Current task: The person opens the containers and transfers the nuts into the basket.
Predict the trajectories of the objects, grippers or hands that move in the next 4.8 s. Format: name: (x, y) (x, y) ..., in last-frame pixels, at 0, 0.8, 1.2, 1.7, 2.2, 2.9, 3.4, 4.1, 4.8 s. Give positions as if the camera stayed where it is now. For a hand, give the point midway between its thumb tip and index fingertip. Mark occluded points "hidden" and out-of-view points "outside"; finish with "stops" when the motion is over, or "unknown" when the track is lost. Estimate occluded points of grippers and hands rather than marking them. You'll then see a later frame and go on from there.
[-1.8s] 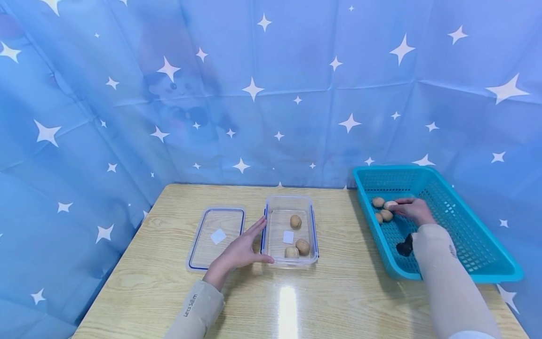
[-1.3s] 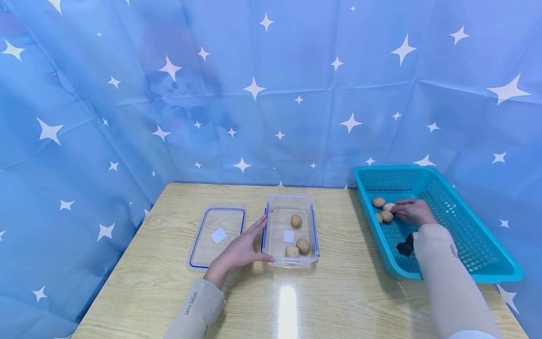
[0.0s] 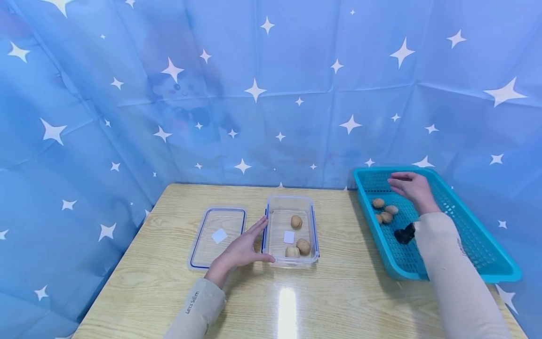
brown walnut: (296, 222) (296, 222) (296, 222) (296, 222) (296, 222) (296, 222) (296, 222) (286, 226) (276, 231)
right hand: (396, 176) (373, 165) (359, 166) (344, 172) (336, 181) (321, 193) (306, 202) (287, 218) (279, 230)

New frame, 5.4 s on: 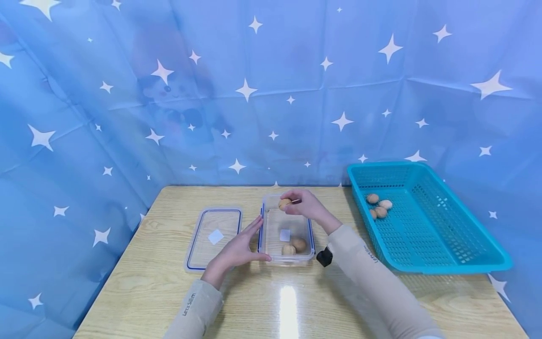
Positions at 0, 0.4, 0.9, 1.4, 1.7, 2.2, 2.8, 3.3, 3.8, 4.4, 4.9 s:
brown walnut: (285, 203) (307, 187) (342, 176) (363, 175) (370, 179) (374, 195) (368, 204) stops
right hand: (289, 203) (313, 186) (346, 174) (370, 172) (377, 176) (381, 192) (383, 196) (382, 187) (371, 178) (357, 172) (336, 182)

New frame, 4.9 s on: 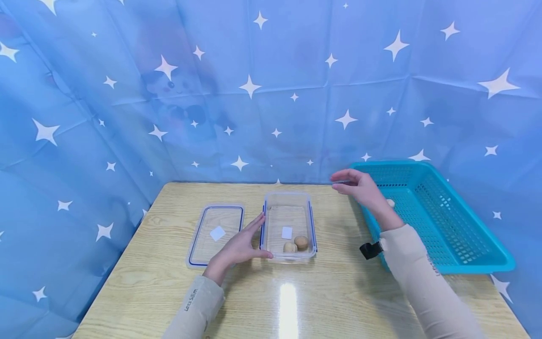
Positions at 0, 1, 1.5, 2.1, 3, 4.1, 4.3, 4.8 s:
pale walnut: (290, 248) (290, 248) (282, 247) (272, 246) (282, 221) (371, 175) (382, 181) (394, 199)
right hand: (340, 181) (299, 224) (282, 244) (277, 246) (287, 220) (379, 171) (390, 178) (402, 196)

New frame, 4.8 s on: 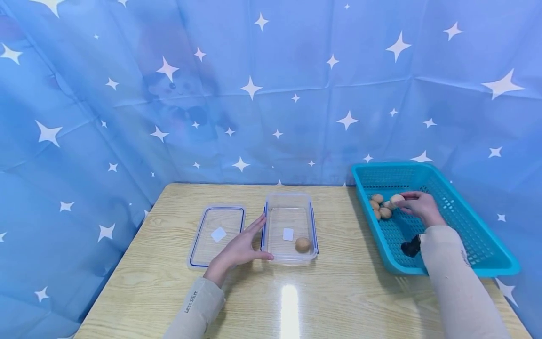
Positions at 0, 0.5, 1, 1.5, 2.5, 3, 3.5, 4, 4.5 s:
pale walnut: (396, 201) (396, 210) stops
brown walnut: (302, 245) (302, 245) (302, 245) (302, 245) (302, 245) (302, 245) (290, 245) (278, 245) (274, 242)
right hand: (405, 197) (406, 208) (411, 205) (408, 191) (368, 177) (318, 210) (288, 229) (279, 245) (278, 241)

